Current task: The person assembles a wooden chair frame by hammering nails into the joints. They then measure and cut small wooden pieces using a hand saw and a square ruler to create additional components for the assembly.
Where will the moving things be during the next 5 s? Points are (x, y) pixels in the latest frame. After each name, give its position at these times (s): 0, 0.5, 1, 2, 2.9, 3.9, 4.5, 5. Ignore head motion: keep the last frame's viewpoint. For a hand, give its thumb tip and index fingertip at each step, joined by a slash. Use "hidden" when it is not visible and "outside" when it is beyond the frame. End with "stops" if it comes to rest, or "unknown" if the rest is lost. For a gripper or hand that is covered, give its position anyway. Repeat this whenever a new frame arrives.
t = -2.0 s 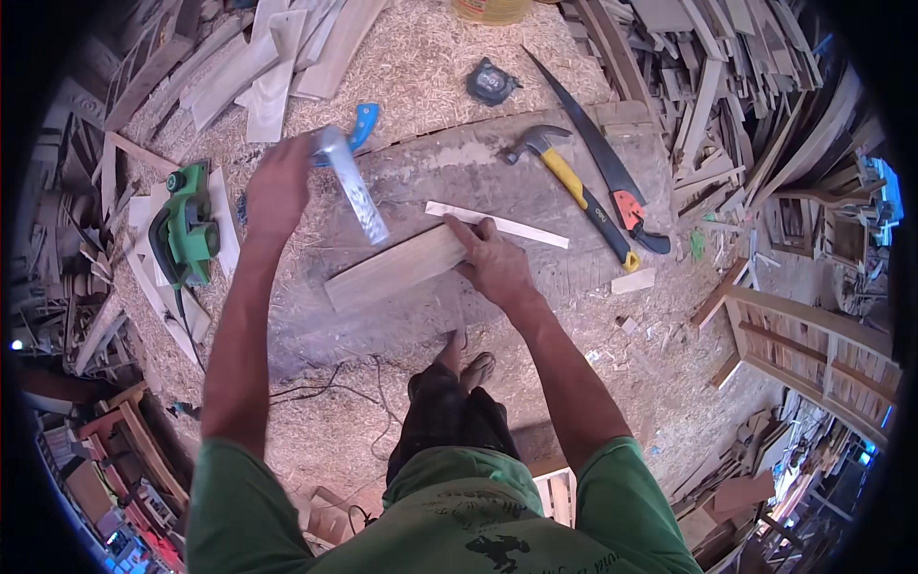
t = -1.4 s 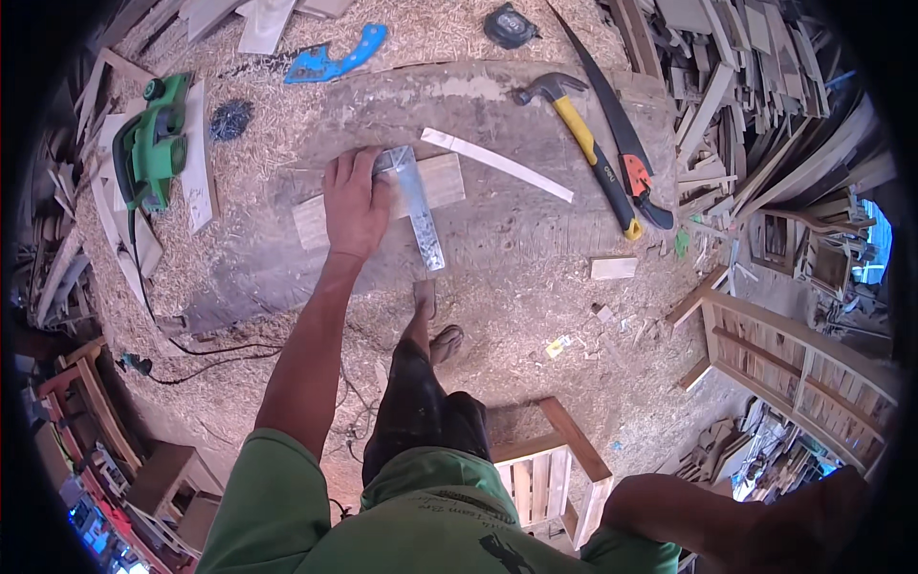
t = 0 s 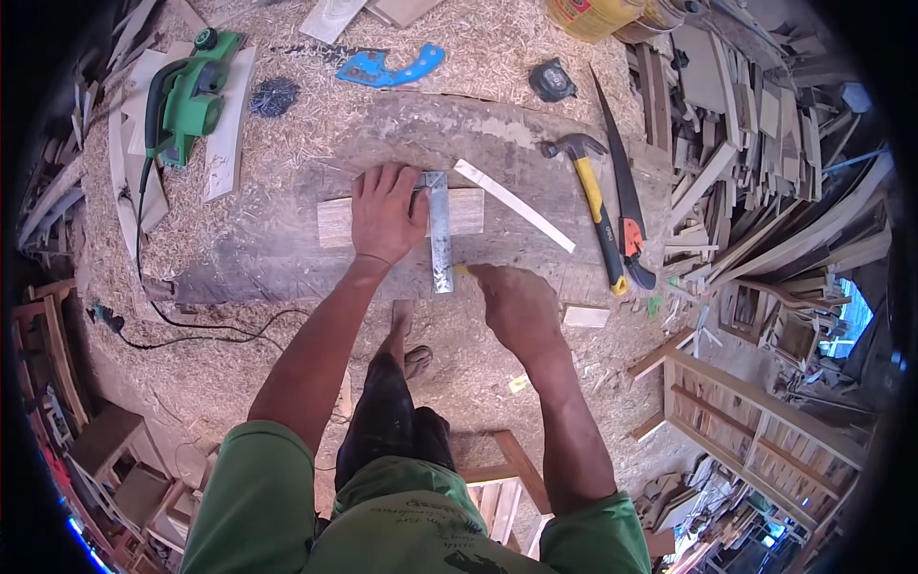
metal try square: (439, 222) (402, 113) (418, 119) stops
light wooden block: (402, 217) (411, 214) (411, 214) (455, 228) (644, 187) stops
hand saw with orange and black handle: (624, 187) (624, 187) (624, 187) (660, 229) (718, 266) (707, 259) (700, 243) (690, 224)
left hand: (423, 192)/(415, 169) (401, 169)/(381, 141) (521, 205)/(532, 174) (448, 257)/(446, 199) (644, 204)/(658, 171) (658, 179)/(642, 160) stops
right hand: (490, 275)/(481, 258) outside/(776, 564) unknown

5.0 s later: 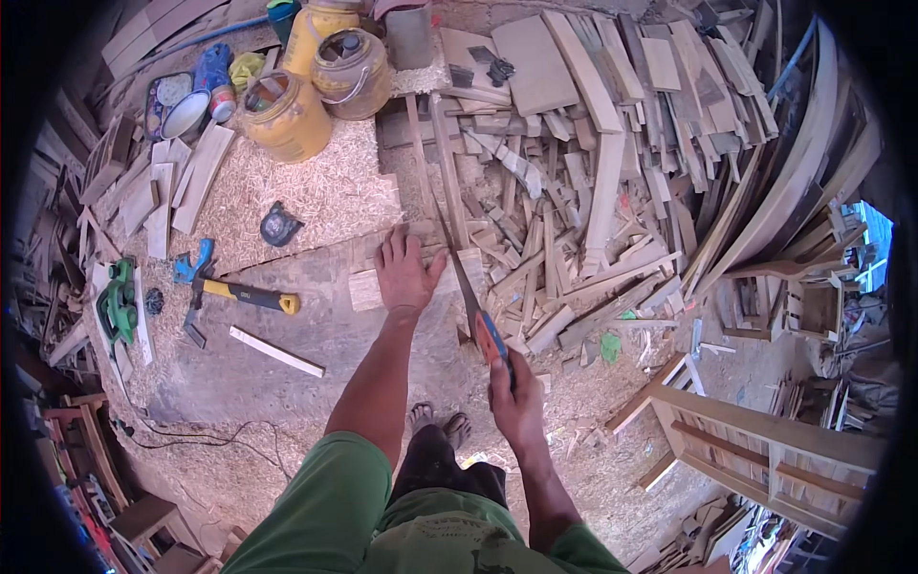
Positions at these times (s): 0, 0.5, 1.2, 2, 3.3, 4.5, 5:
hand saw with orange and black handle: (472, 301) (466, 268) (486, 345) (467, 251) (487, 352) (468, 277) (467, 275)
right hand: (499, 367)/(498, 359) (484, 331)/(487, 325) (512, 424)/(515, 408) (481, 301)/(486, 303) (506, 424)/(509, 409) (486, 338)/(490, 345) (486, 338)/(488, 338)

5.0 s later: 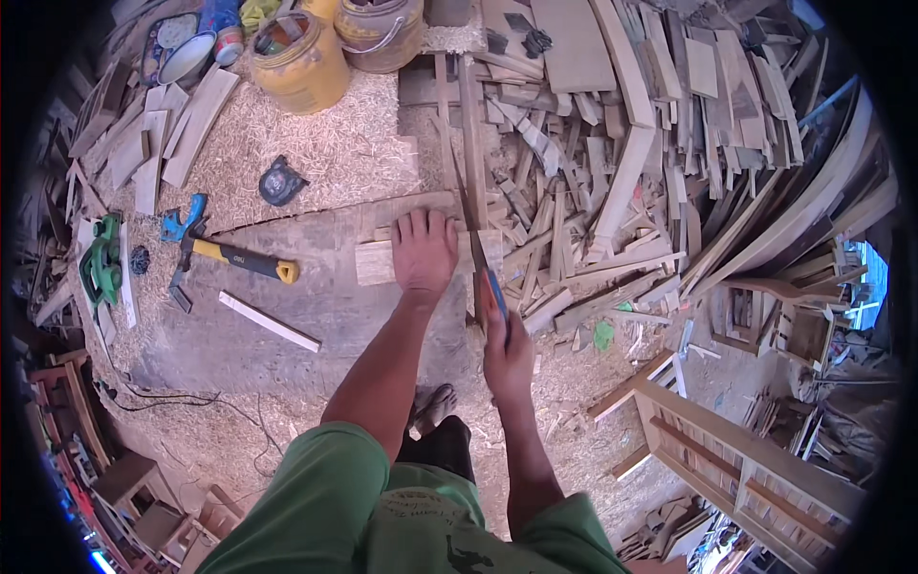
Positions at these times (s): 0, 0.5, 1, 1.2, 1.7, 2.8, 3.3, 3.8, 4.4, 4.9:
hand saw with orange and black handle: (478, 254) (476, 250) (476, 255) (484, 349) (485, 361) (489, 362) (490, 362) (489, 341) (482, 272) (478, 271)
right hand: (496, 327)/(496, 324) (487, 321)/(490, 319) (488, 322)/(490, 317) (497, 413)/(501, 396) (498, 434)/(503, 415) (503, 434)/(506, 417) (503, 422)/(505, 409) (503, 413)/(508, 405) (496, 338)/(501, 342) (493, 335)/(496, 338)

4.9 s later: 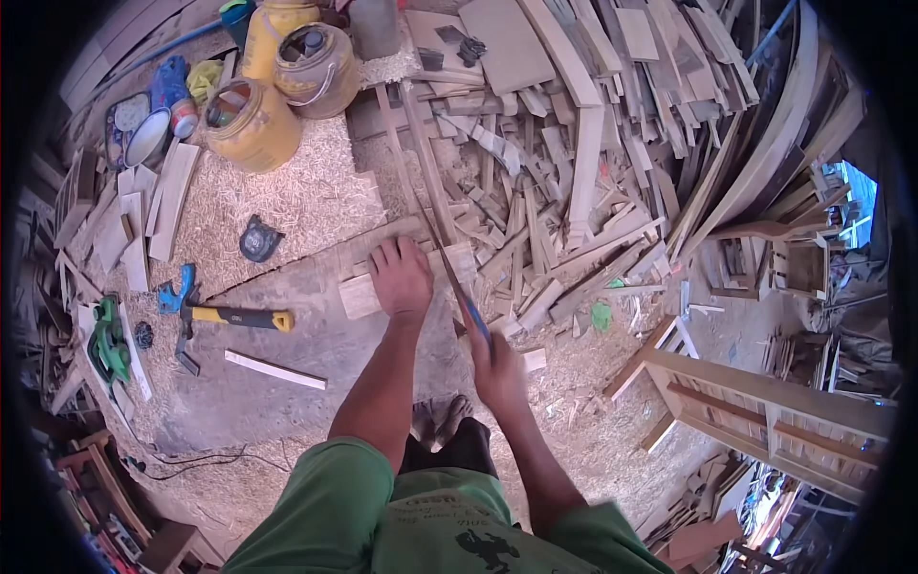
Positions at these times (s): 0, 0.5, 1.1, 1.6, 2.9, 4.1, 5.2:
hand saw with orange and black handle: (455, 283) (462, 290) (454, 283) (454, 285) (475, 350) (455, 268) (470, 315)
left hand: (418, 247)/(408, 245) (418, 249)/(408, 245) (415, 250)/(404, 245) (413, 248)/(402, 244) (405, 249)/(395, 246) (413, 246)/(402, 244) (401, 248)/(390, 247)
right hand: (480, 340)/(486, 342) (480, 353)/(485, 353) (473, 341)/(480, 342) (471, 348)/(478, 340) (482, 402)/(489, 393) (465, 335)/(471, 333) (481, 387)/(488, 381)

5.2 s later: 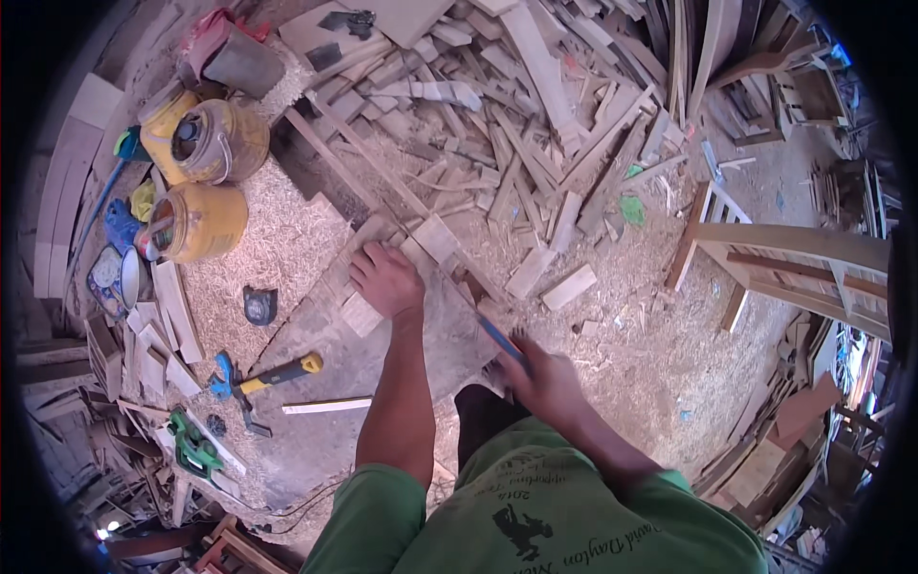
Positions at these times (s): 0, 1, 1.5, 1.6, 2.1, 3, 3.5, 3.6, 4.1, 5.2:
metal try square: (247, 418) (247, 418) (247, 418) (247, 418) (247, 418) (247, 418) (247, 418) (247, 418) (247, 418) (249, 397)
light wooden block: (393, 281) (396, 279) (390, 285) (384, 286) (415, 376) (283, 443) stops
hand saw with orange and black handle: (462, 297) (445, 273) (471, 287) (494, 318) (446, 331) (313, 278) stops
smooth pale wooden block: hidden hidden hidden hidden (155, 366) (155, 366) (172, 362) (214, 387) (365, 417) (361, 396)
left hand: (388, 245)/(377, 248) (388, 246)/(377, 249) (395, 246)/(382, 246) (398, 241)/(388, 239) (448, 359)/(415, 330) (200, 370)/(172, 365) (184, 366)/(161, 352) (227, 392)/(199, 374) (376, 429)/(353, 403) (252, 405)/(251, 411)
right hand: (506, 361)/(515, 348) (489, 344)/(500, 326) (505, 337)/(510, 323) (528, 361)/(532, 336) (531, 381)/(530, 347) (397, 323)/(368, 297) (433, 388)/(426, 364) (443, 395)/(440, 378) (458, 380)/(456, 360) unknown

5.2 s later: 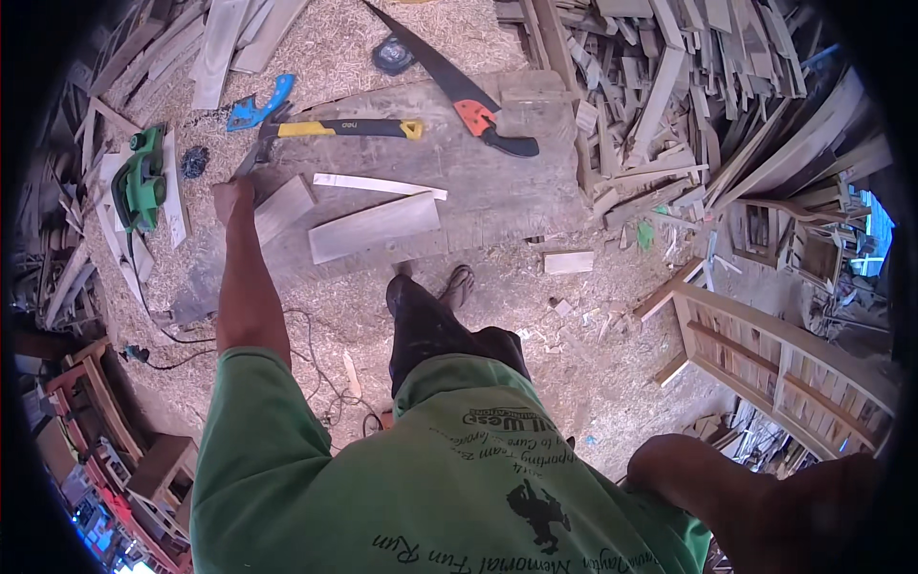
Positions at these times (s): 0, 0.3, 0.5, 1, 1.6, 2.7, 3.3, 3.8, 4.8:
metal try square: (248, 162) (215, 156) (172, 143) (406, 266) (425, 240) (443, 204) (442, 205) (442, 204) (242, 149)
yellow pencil: hidden hidden (852, 455) (586, 267) (584, 263) (509, 242) (456, 193) (463, 228) hidden
smooth pale wooden block: (374, 227) (374, 227) (374, 227) (376, 224) (387, 203) (381, 214) stops
thin pale wooden strip: (382, 185) (382, 185) (382, 185) (382, 185) (373, 164) stops
left hand: (240, 177)/(228, 189) (196, 170)/(177, 180) (166, 170)/(151, 179) (380, 256)/(370, 204) (390, 224)/(381, 182) (424, 185)/(423, 158) (425, 185)/(423, 160) (429, 188)/(428, 162) (296, 234)/(274, 193)

